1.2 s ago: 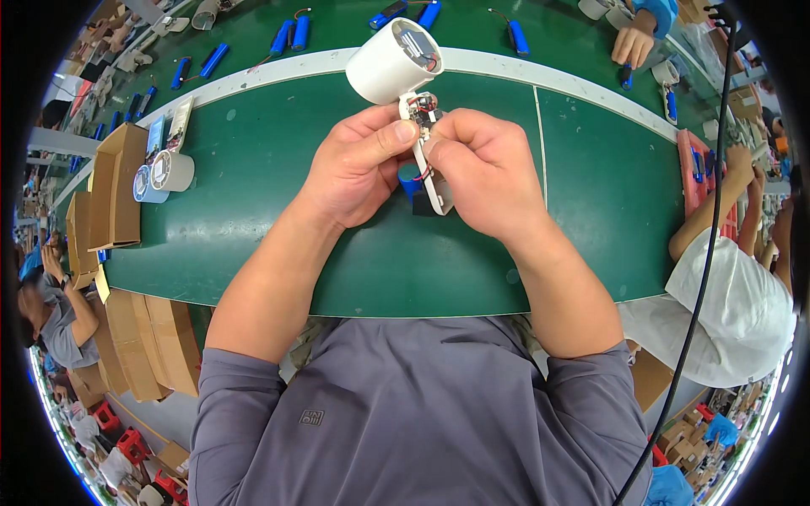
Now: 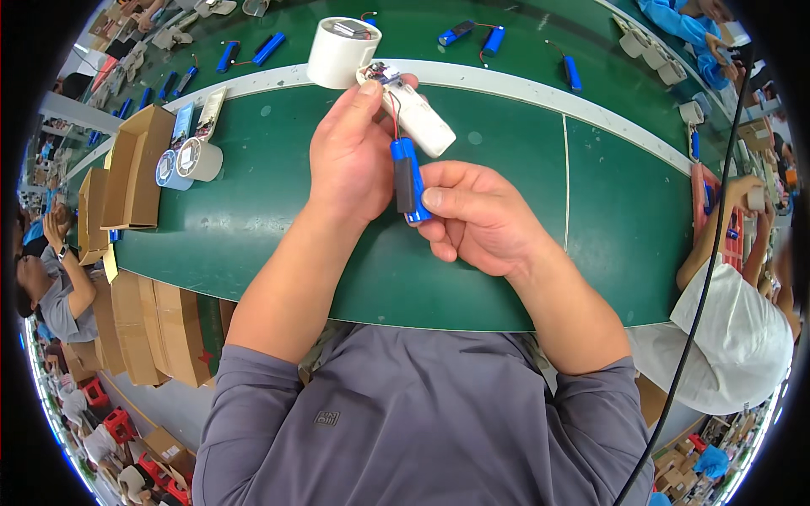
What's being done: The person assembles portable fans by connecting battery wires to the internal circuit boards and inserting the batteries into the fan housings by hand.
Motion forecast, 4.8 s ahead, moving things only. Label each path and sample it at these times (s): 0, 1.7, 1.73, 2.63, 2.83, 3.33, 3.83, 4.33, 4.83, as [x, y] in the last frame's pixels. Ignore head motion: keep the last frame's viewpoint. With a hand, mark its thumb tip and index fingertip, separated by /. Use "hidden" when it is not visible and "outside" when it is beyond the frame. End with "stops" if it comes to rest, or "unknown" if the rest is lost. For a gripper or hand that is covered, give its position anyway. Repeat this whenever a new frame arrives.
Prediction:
white fan housing: [373, 83] [414, 106] [416, 106] [409, 95] [426, 96] [642, 75] [650, 85] stops
blue battery pack: [409, 181] [444, 158] [442, 158] [433, 138] [444, 141] [640, 90] [647, 98] [653, 106] [659, 115]
white fan housing: [202, 142] [202, 142] [202, 142] [202, 142] [202, 142] [202, 142] [202, 142] [202, 142] [256, 127]
blue battery pack: [572, 72] [572, 72] [572, 72] [572, 72] [572, 72] [572, 72] [572, 72] [601, 81] [491, 155]
left hand: [363, 84]/[398, 74] [418, 133]/[434, 104] [419, 133]/[434, 106] [423, 120]/[442, 106] [440, 126]/[455, 113] [556, 289]/[589, 230] outside/[684, 480] [191, 163]/[163, 143] [279, 131]/[288, 116]
right hand: [427, 192]/[410, 189] [450, 181]/[460, 169] [449, 182]/[459, 171] [435, 167]/[431, 172] [443, 171]/[437, 173] [645, 97]/[641, 116] [619, 75]/[631, 81] [624, 88]/[618, 82] [517, 133]/[510, 140]

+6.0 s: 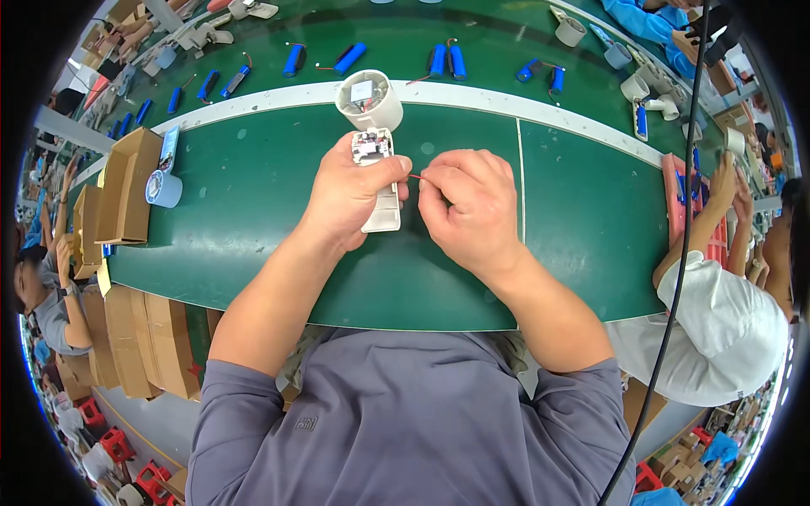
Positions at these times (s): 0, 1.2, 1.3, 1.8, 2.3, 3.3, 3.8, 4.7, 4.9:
white fan housing: [373, 142] [337, 123] [337, 124] [345, 136] [346, 138] [346, 140] [331, 128] [305, 117] [310, 115]
blue battery pack: hidden [331, 218] [325, 198] [327, 205] [324, 205] [326, 202] [329, 191] [322, 138] [335, 136]
left hand: [411, 160]/[392, 145] [313, 119]/[352, 113] [324, 124]/[359, 123] [338, 128]/[361, 134] [342, 127]/[365, 136] [354, 135]/[370, 138] [344, 132]/[353, 117] [300, 110]/[324, 102] [322, 125]/[336, 104]
right hand: [431, 183]/[432, 183] [351, 177]/[351, 180] [357, 171]/[355, 175] [359, 165]/[357, 170] [359, 164]/[359, 170] [363, 158]/[365, 168] [359, 143]/[358, 155] [371, 153]/[376, 141] [404, 124]/[391, 127]

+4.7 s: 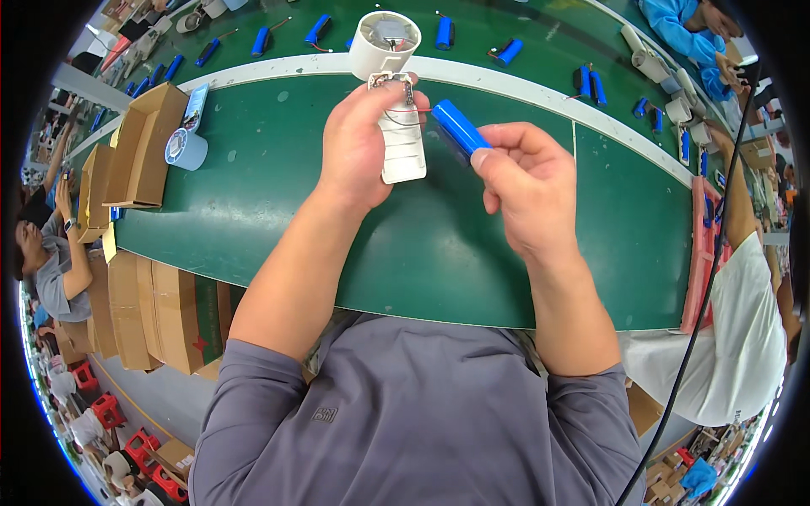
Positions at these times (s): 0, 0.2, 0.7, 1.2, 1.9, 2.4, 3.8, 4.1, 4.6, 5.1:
blue battery pack: [461, 130] [479, 134] [474, 132] [428, 129] [430, 122] [436, 130] hidden hidden hidden hidden
light blue fan housing: [189, 134] [189, 134] [189, 134] [189, 134] [189, 134] [189, 134] [178, 126] [268, 152] [366, 96] [416, 102]
left hand: [391, 82]/[413, 78] [421, 106]/[431, 84] [427, 105]/[431, 90] [385, 97]/[420, 83] [419, 102]/[429, 86] [424, 114]/[429, 96] [208, 138]/[164, 141] [280, 177]/[266, 112] [365, 104]/[393, 112] [421, 106]/[432, 108]
right hand: [478, 152]/[480, 138] [515, 127]/[496, 125] [505, 132]/[492, 135] [433, 170]/[436, 150] [453, 137]/[470, 115] [444, 150]/[455, 143] [599, 117]/[607, 97] [455, 165]/[467, 76] [382, 160]/[403, 114] [549, 86]/[549, 80]

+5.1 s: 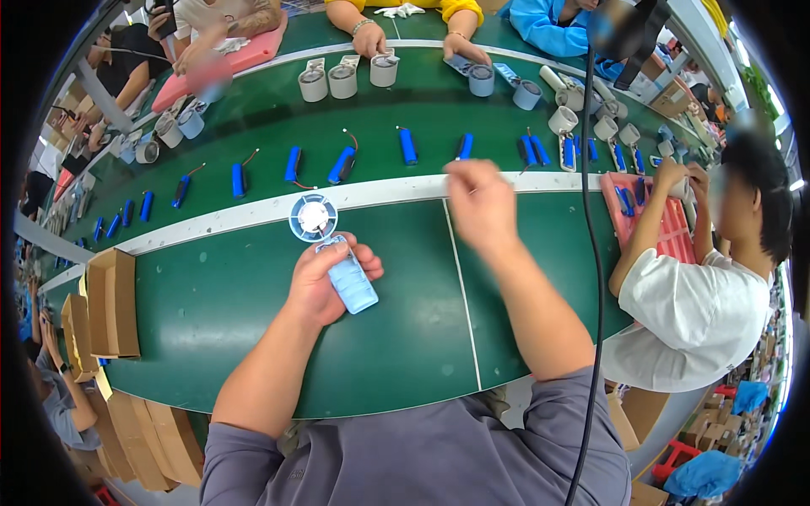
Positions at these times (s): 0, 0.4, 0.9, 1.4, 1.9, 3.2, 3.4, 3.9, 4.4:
light blue fan housing: [330, 248] [332, 234] [290, 243] [296, 263] [270, 266] [230, 276] [233, 279] [231, 279] [224, 283]
blue battery pack: [464, 148] [467, 146] [396, 294] hidden hidden [283, 307] [286, 306] [281, 308] [274, 305]
left hand: [339, 241]/[350, 238] [345, 242]/[355, 241] [330, 250]/[334, 237] [346, 265]/[344, 256] [327, 250]/[323, 238] [275, 239]/[305, 226] [279, 245]/[308, 231] [281, 249]/[306, 240] [283, 246]/[300, 249]
right hand: [451, 177]/[451, 169] [455, 162]/[455, 148] [349, 252]/[355, 260] [348, 283]/[356, 286] [337, 261]/[340, 260] [296, 280]/[298, 286] [303, 270]/[306, 277] [298, 272]/[302, 277] [296, 266]/[300, 269]

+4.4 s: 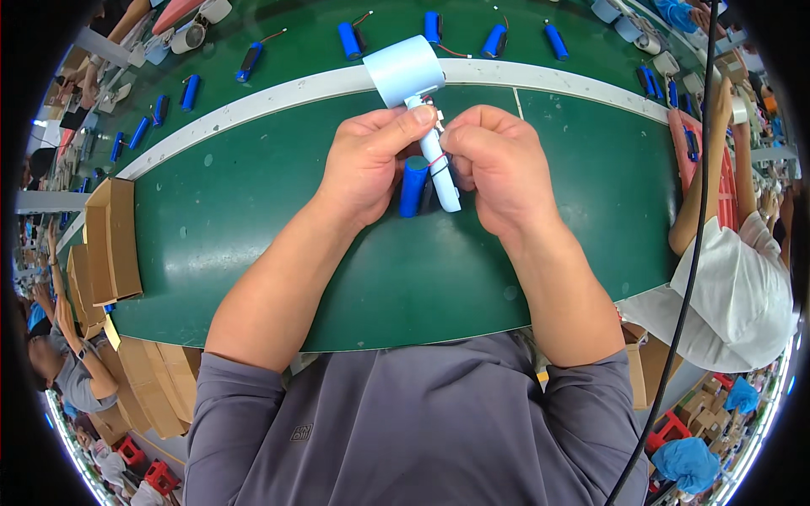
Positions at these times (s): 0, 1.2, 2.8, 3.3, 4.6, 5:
light blue fan housing: [420, 111] [330, 89] [343, 102] [330, 98] [337, 91] [369, 75]
blue battery pack: [413, 186] [362, 142] [411, 133] [379, 134] [366, 126] [414, 112]
left hand: [428, 107]/[440, 118] [333, 80]/[350, 80] [380, 116]/[382, 108] [367, 102]/[377, 94] [367, 101]/[376, 94] [395, 91]/[394, 91]
right hand: [447, 134]/[454, 138] [445, 102]/[429, 115] [458, 107]/[440, 122] [391, 163]/[404, 130] [382, 149]/[393, 156] [398, 138]/[411, 146]

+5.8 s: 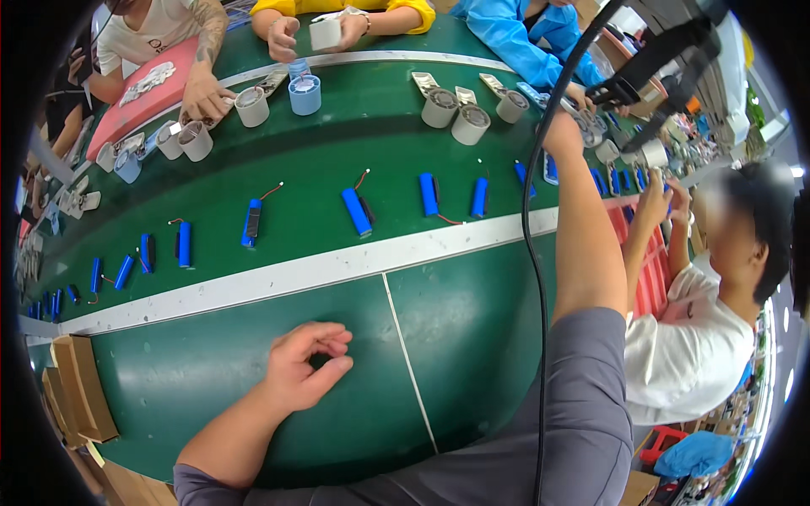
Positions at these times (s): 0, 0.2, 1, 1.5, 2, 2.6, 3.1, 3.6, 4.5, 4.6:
light blue fan housing: [552, 152] [546, 147] [523, 126] [507, 114] [475, 162] stops
blue battery pack: [552, 167] hidden hidden hidden [494, 180] stops
grey-white fan housing: [509, 101] [502, 103] [391, 89] stops
light blue fan housing: [537, 99] [537, 99] [537, 99] [537, 99] [537, 99] [474, 90] [472, 104] [507, 118] [160, 405] [165, 393]
left hand: [345, 363]/[340, 330] [331, 369]/[328, 334] [316, 377]/[313, 342] [296, 373]/[293, 341] [286, 371]/[286, 343] [274, 377]/[270, 346] [267, 378]/[262, 347] unknown
right hand: [545, 126]/[547, 106] [512, 105]/[513, 80] [481, 98]/[490, 74] [498, 119]/[520, 115] [451, 95]/[471, 92] [450, 155]/[452, 114] [469, 132]/[473, 94] [487, 96]/[501, 88] [159, 418]/[144, 393] [158, 335]/[147, 303]

